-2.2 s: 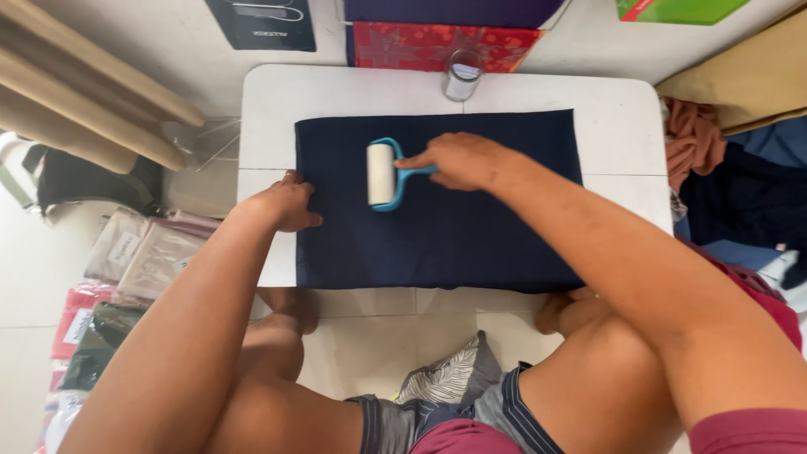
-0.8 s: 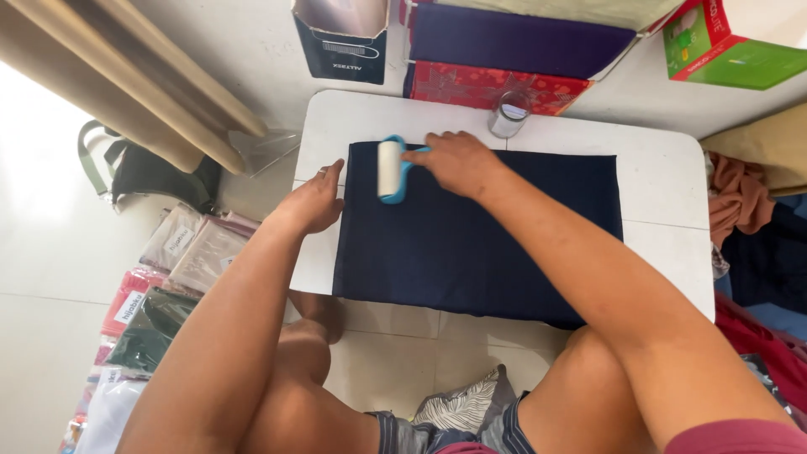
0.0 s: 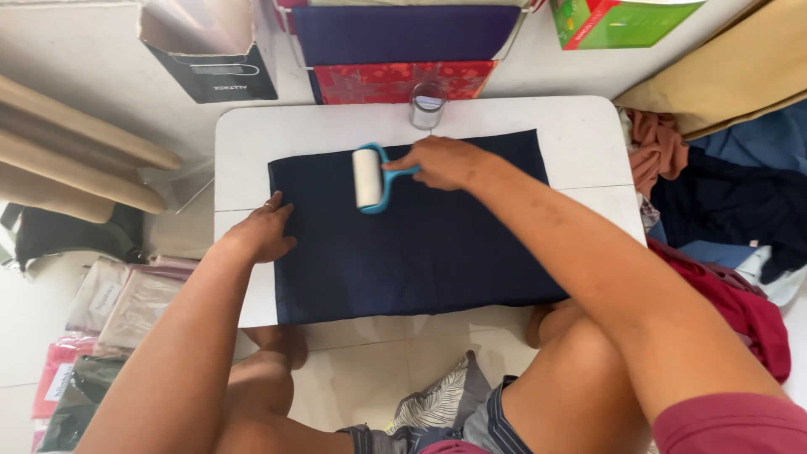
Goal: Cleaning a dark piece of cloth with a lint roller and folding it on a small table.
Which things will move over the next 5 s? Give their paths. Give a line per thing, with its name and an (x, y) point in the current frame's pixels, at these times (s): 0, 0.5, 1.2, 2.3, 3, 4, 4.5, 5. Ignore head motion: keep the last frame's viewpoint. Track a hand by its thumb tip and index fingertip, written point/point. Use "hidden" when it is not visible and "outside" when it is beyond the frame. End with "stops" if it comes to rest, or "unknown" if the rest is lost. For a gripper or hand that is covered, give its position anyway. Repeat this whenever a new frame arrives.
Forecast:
blue lint roller: (382, 175) (556, 168) (535, 153) (550, 254) (541, 261) (517, 291) (295, 302) (474, 252)
left hand: (289, 242)/(287, 208) (291, 242)/(287, 207) (293, 245)/(287, 222) (292, 265)/(290, 253) (278, 265)/(272, 245) (267, 286)/(263, 244) (263, 271)/(269, 237) (324, 271)/(324, 250)
right hand: (418, 174)/(385, 169) (593, 174)/(566, 163) (548, 169)/(549, 150) (571, 268)/(569, 255) (563, 278)/(550, 254) (554, 297)/(522, 288) (336, 299)/(307, 300) (513, 246)/(484, 245)

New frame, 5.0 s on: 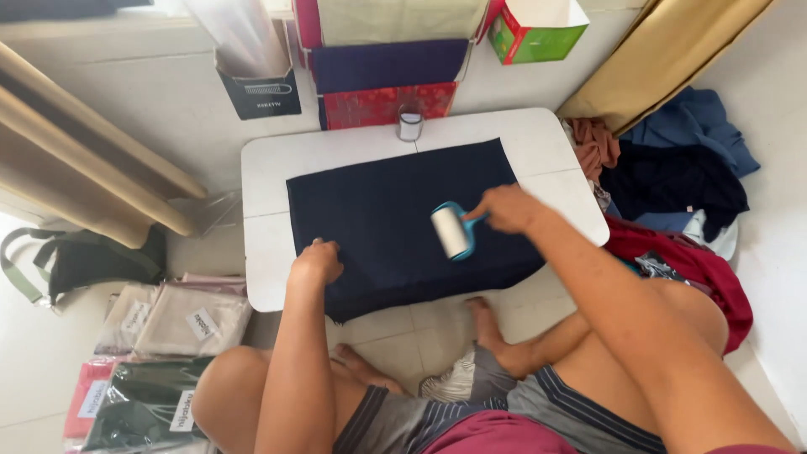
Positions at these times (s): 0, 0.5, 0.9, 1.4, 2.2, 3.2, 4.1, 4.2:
blue lint roller: (462, 227) (423, 231) (315, 252) (434, 234) (284, 188) (476, 249) (500, 172) (509, 197)
left hand: (338, 267)/(335, 251) (326, 246)/(321, 218) (284, 249)/(291, 219) (297, 230)/(297, 207) (274, 223)/(258, 196) (324, 260)/(315, 241) (336, 260)/(326, 246) (335, 260)/(325, 247)
right hand: (491, 217)/(468, 221) (451, 227)/(428, 227) (346, 247)/(324, 246) (463, 236)/(440, 229) (308, 195)/(290, 186) (497, 259)/(483, 242) (508, 188)/(511, 175) (517, 216)/(520, 202)

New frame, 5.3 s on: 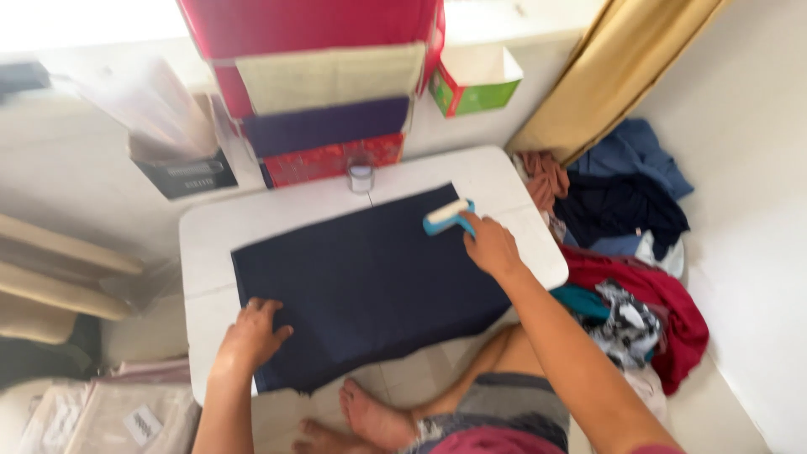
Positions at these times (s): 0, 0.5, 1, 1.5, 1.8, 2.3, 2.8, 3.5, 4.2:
blue lint roller: (453, 219) (487, 66) (486, 92) stops
dark navy cloth: (368, 288) (368, 288) (368, 288) (369, 290) (373, 288) (354, 261) (371, 295) (374, 311) (372, 313)
left hand: (287, 329)/(277, 306) (282, 308)/(273, 282) (227, 291)/(227, 261) (236, 273)/(239, 249) (237, 271)/(240, 261) (215, 237)/(214, 225) (237, 335)/(237, 321) (266, 374)/(260, 352) (252, 299)/(249, 291)
right hand: (467, 231)/(464, 210) (504, 86)/(513, 50) (464, 109)/(499, 56) (438, 208)/(424, 194) (442, 205)/(439, 200) (435, 173)/(433, 167) (485, 243)/(478, 238) (482, 294)/(482, 286) (457, 234)/(455, 232)

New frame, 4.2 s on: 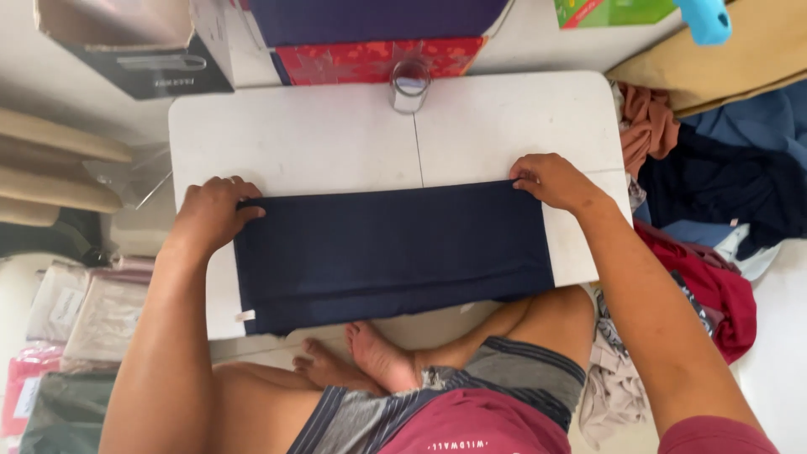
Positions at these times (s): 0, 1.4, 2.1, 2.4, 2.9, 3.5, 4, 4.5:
blue lint roller: (704, 18) (704, 18) (704, 18) (704, 18) (704, 18) (654, 100) (549, 143) (557, 240)
dark navy cloth: (393, 256) (396, 291) (395, 231) (386, 215) (392, 223) stops
left hand: (259, 212)/(256, 200) (298, 275)/(271, 217) (314, 200)/(287, 166) (322, 186)/(292, 148) (320, 181)/(290, 129) (308, 245)/(292, 195) (308, 246)/(291, 209) (308, 263)/(286, 211)
right hand: (518, 183)/(517, 179) (522, 165)/(572, 124) (475, 182)/(500, 134) (468, 174)/(492, 132) (492, 126)/(550, 73) (636, 138)/(668, 96) (548, 156)/(555, 134) (555, 256)/(562, 230)

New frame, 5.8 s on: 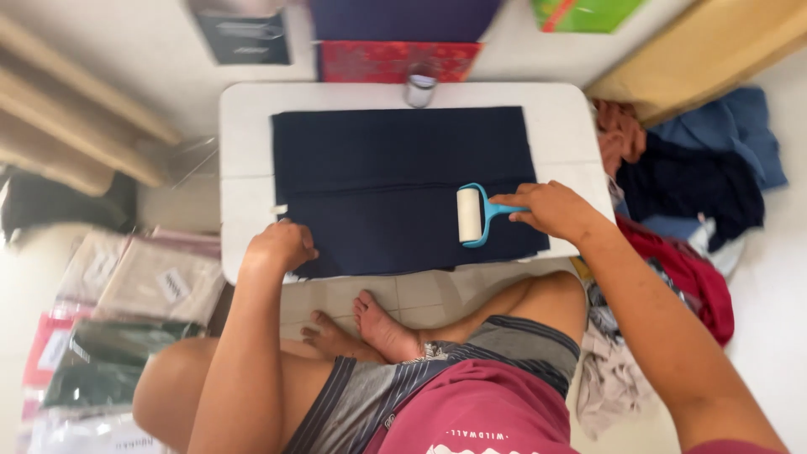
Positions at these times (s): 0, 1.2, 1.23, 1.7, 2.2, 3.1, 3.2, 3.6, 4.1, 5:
blue lint roller: (485, 212) (301, 232) (304, 232) (370, 236) (553, 217) (388, 174) (351, 179) (326, 154) (288, 128) (556, 126)
left hand: (313, 256)/(306, 248) (277, 204)/(273, 185) (277, 204)/(275, 185) (308, 234)/(297, 200) (306, 236)/(294, 204) (289, 183)/(278, 163) (283, 179)/(274, 159) (270, 175)/(255, 153) (276, 175)/(265, 134) (314, 193)/(305, 175)
right hand: (512, 216)/(494, 201) (327, 234)/(305, 220) (331, 233)/(307, 218) (402, 242)/(380, 225) (582, 225)/(563, 207) (415, 172)/(395, 160) (378, 177)/(356, 164) (353, 154)/(331, 141) (316, 130)/(293, 114) (582, 131)/(566, 115)

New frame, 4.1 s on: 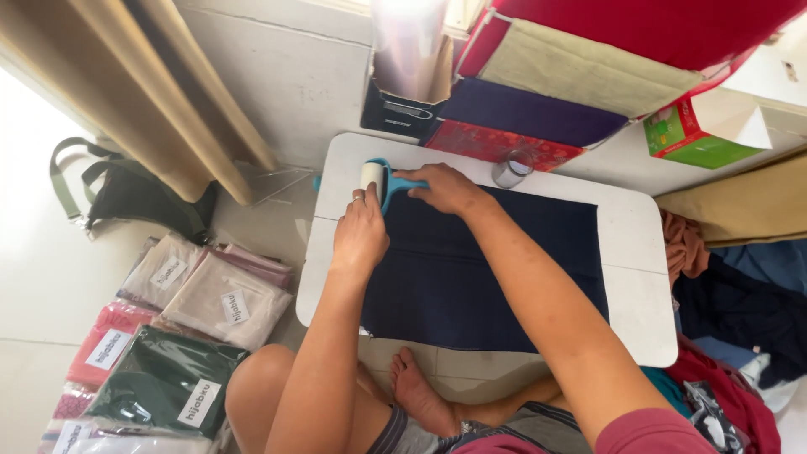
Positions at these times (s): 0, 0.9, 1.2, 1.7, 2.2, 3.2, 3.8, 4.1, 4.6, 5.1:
blue lint roller: (386, 183) (671, 227) (578, 232) (619, 257) (596, 266) (568, 268) outside outside outside outside
left hand: (368, 225)/(368, 186) (391, 245)/(386, 225) (392, 251)/(397, 239) (399, 263)/(400, 242) (387, 257)/(383, 244) (383, 258)/(385, 241) (405, 264)/(414, 233) (406, 254)/(413, 230) (425, 314)/(424, 272) (372, 343)/(384, 332)
right hand: (413, 191)/(395, 173) (659, 245)/(645, 226) (543, 243)/(529, 224) (610, 263)/(593, 243) (586, 260)/(569, 241) (556, 269)/(542, 246) outside (775, 154)/(799, 140) (566, 343)/(583, 295) (591, 366)/(589, 349)

